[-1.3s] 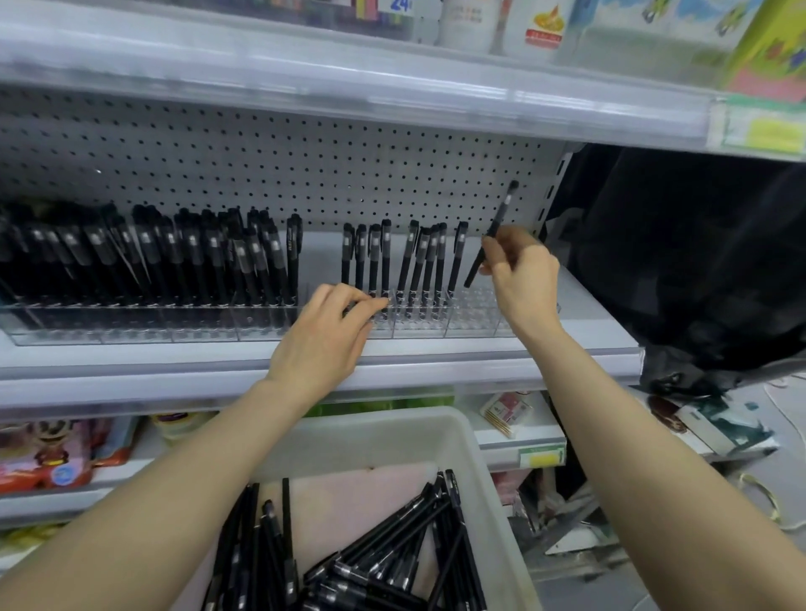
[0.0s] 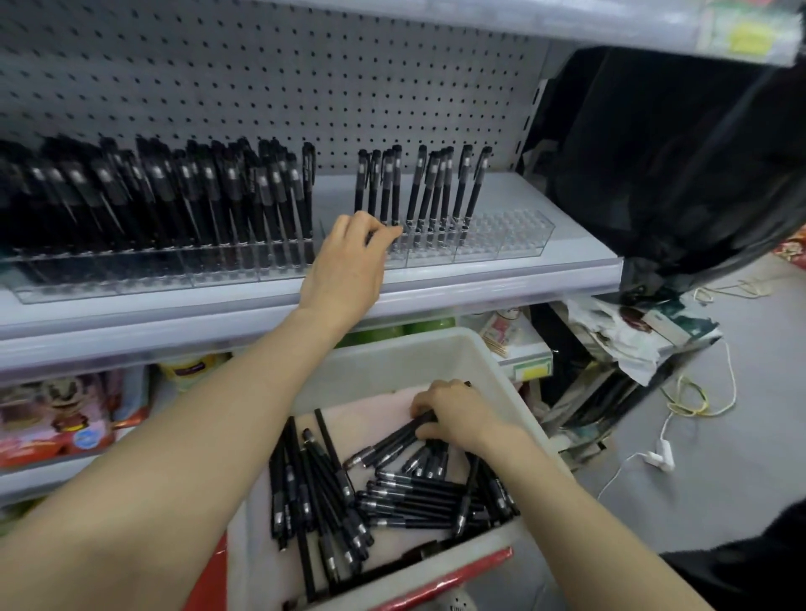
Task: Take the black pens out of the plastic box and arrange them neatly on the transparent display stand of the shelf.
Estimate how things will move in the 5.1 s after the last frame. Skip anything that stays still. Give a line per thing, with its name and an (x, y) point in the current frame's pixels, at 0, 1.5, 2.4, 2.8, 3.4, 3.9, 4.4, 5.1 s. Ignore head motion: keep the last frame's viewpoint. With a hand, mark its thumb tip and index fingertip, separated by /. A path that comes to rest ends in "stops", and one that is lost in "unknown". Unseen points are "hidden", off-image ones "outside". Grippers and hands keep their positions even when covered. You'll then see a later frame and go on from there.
black capped pen: (393, 438) (537, 191) (482, 189) stops
black capped pen: hidden (378, 409) (378, 409) (378, 409) (371, 411) (390, 374) (485, 246) (501, 180)
left hand: (373, 255)/(389, 223) (432, 250)/(427, 226) (384, 258)/(408, 225) (385, 255)/(407, 224) (385, 256)/(409, 223) (404, 246)/(410, 224) (424, 231)/(423, 215) (421, 253)/(430, 224)
right hand: (416, 429)/(411, 409) (542, 189)/(539, 192) (485, 190)/(485, 187) (492, 231)/(494, 215) (400, 409)/(401, 405) (423, 389)/(413, 381) (498, 285)/(485, 269) (490, 208)/(492, 206)

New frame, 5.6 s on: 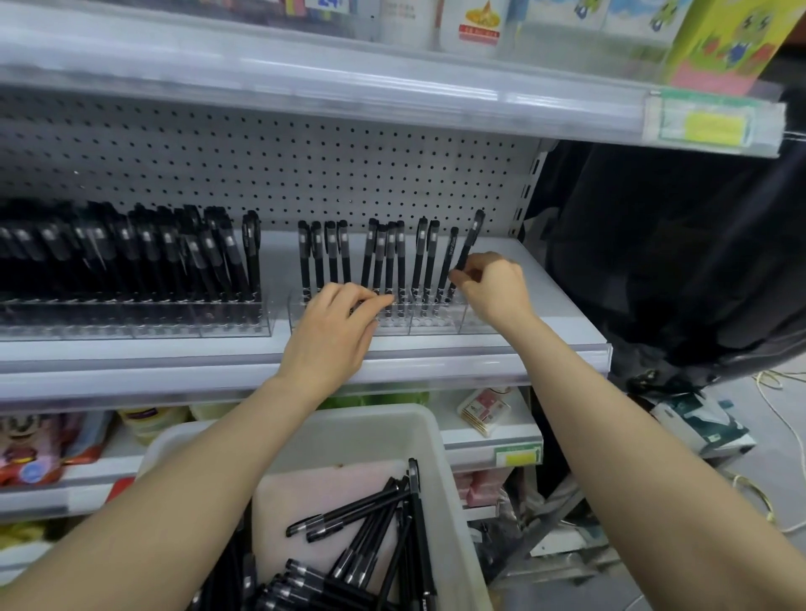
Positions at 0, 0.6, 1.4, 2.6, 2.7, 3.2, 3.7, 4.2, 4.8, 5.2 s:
black capped pen: (356, 515) (356, 515) (357, 520) (487, 245) (476, 258) stops
black capped pen: (338, 511) (338, 511) (338, 511) (338, 511) (338, 511) (338, 511) (338, 511) (354, 518) (474, 312) (518, 244)
left hand: (370, 321)/(382, 293) (368, 322)/(382, 292) (359, 324)/(383, 291) (394, 322)/(405, 288) (393, 321)/(406, 289) (391, 321)/(404, 289) (353, 327)/(364, 293) (343, 331)/(359, 295) (389, 321)/(400, 289) (394, 322)/(405, 291)
right hand: (454, 271)/(462, 286) (454, 284)/(462, 280) (355, 505)/(352, 498) (480, 253)/(483, 262) (469, 272)/(475, 281) (470, 280)/(470, 285) (436, 340)/(431, 336) (354, 520)/(356, 510) (476, 309)/(475, 316) (524, 241)/(522, 247)

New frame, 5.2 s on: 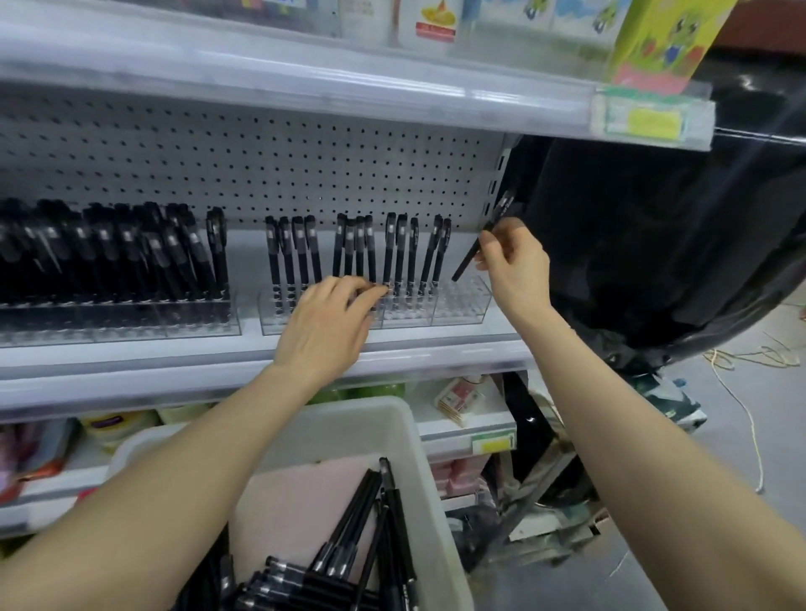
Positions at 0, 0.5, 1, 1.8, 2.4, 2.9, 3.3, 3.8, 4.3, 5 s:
black capped pen: (484, 236) (452, 253) stops
black capped pen: hidden hidden hidden hidden hidden hidden hidden (298, 471) (263, 461) (331, 388)
left hand: (366, 316)/(376, 285) (363, 316)/(375, 285) (362, 320)/(378, 285) (230, 514)/(236, 492) (241, 502)/(254, 482) (253, 493)/(262, 477) (252, 495)/(267, 473) (264, 475)/(273, 441) (262, 455)/(271, 430) (295, 420)/(307, 408)
right hand: (488, 232)/(487, 238) (453, 263)/(456, 269) (454, 267)/(455, 261) (366, 513)/(378, 480) (306, 499)/(306, 486) (336, 472)/(326, 465) (337, 493)/(323, 474) (297, 471)/(298, 428) (266, 482)/(278, 415) (339, 387)/(339, 384)

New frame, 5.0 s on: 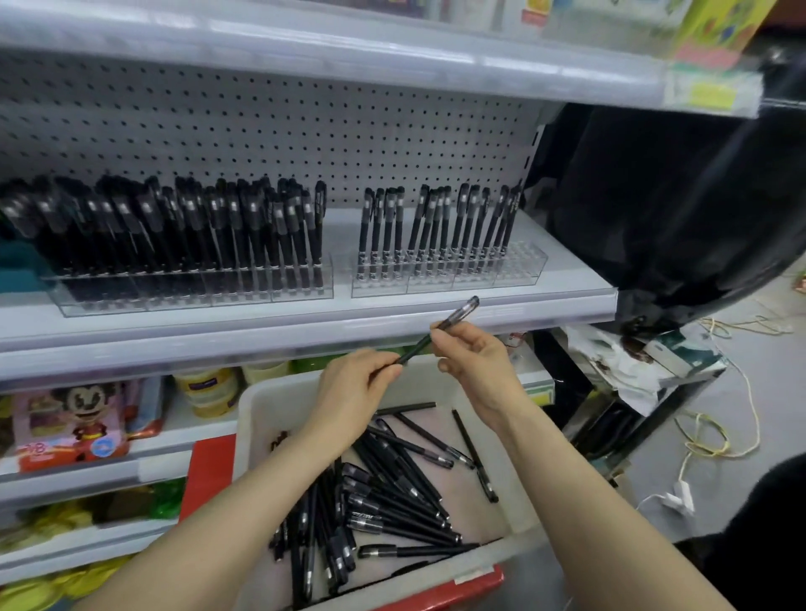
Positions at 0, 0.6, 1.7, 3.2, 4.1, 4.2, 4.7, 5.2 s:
black capped pen: (435, 334) (571, 205) (519, 227) stops
black capped pen: (432, 438) (432, 438) (432, 438) (490, 288) (533, 225) (531, 225) stops
left hand: (397, 365)/(404, 356) (419, 286)/(420, 253) (401, 287)/(419, 252) (463, 305)/(461, 297) (413, 276)/(413, 253) (413, 276)/(412, 253) (411, 275)/(413, 253) (401, 283)/(411, 254)
right hand: (434, 336)/(431, 334) (573, 205)/(568, 220) (502, 297)/(499, 282) (484, 288)/(502, 279) (545, 206)/(542, 200) (540, 216)/(534, 213) (538, 242)/(540, 221) (434, 366)/(421, 362)

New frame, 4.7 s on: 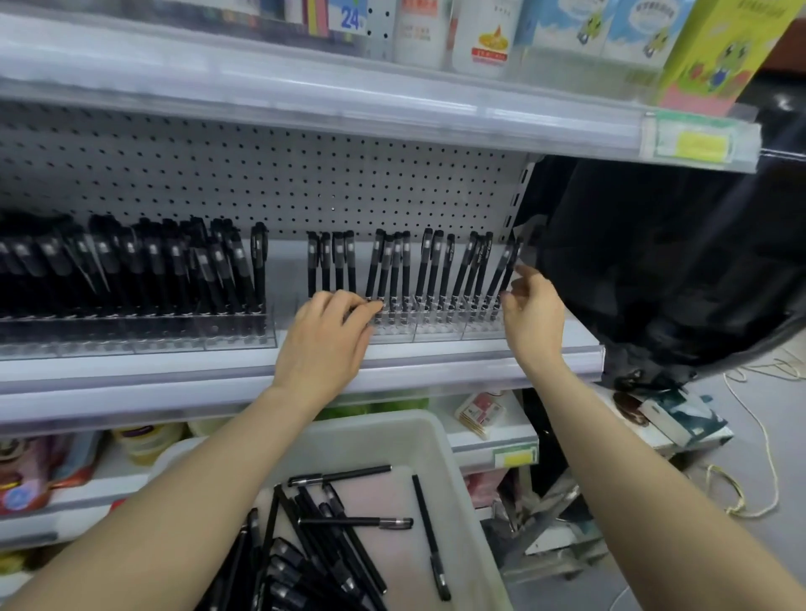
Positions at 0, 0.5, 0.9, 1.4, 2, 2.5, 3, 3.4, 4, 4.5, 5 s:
black capped pen: (356, 522) (356, 522) (343, 510) (371, 367) (340, 289) (294, 255) (283, 277) (263, 286) stops
black capped pen: (340, 475) (340, 475) (340, 475) (340, 475) (340, 475) (340, 475) (340, 475) (340, 475) (345, 484) (350, 303) (322, 268)
left hand: (365, 326)/(369, 301) (352, 335)/(365, 303) (332, 343)/(345, 308) (347, 396)/(353, 375) (282, 356)/(282, 312) (271, 349)/(281, 314) (271, 349)/(281, 313) (266, 352)/(282, 311) stops
right hand: (513, 293)/(517, 270) (386, 431)/(371, 425) (358, 511)/(354, 506) (376, 369)/(383, 364) (351, 283)/(352, 284) (313, 248)/(317, 256) (297, 280)/(308, 282) (317, 341)/(321, 362) (358, 486)/(349, 479) (353, 299)/(355, 305) (320, 267)/(325, 276)

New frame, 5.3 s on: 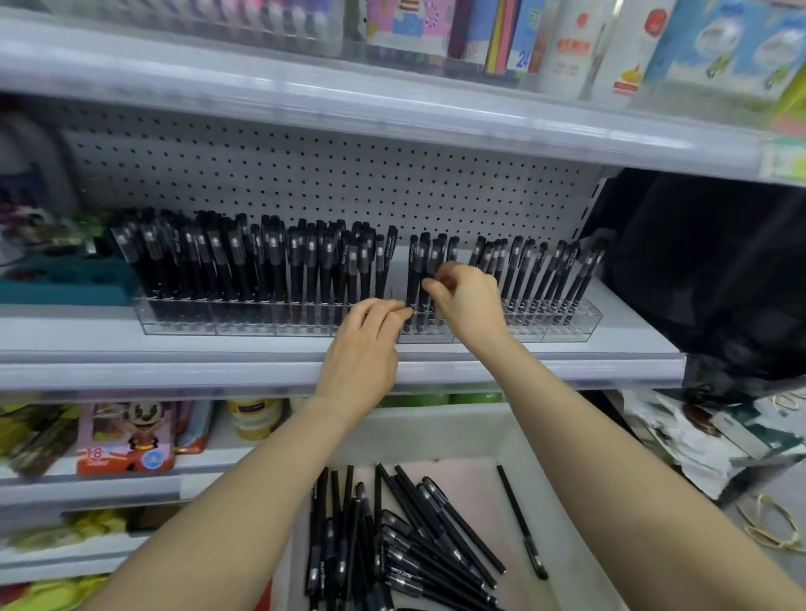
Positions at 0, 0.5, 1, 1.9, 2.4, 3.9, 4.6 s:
black capped pen: hidden hidden hidden (493, 279) (452, 270) (437, 277) (437, 277)
black capped pen: (465, 524) (465, 524) (465, 524) (465, 524) (465, 524) (479, 532) (528, 253)
left hand: (382, 344)/(400, 309) (383, 343)/(404, 305) (399, 342)/(417, 306) (413, 343)/(421, 304) (416, 342)/(421, 305) (422, 344)/(421, 304) (425, 341)/(432, 304)
right hand: (425, 278)/(431, 289) (421, 293)/(437, 291) (436, 458)/(440, 462) (501, 267)/(506, 264) (457, 259)/(462, 255) (450, 496)/(451, 488) (508, 225)/(507, 225)

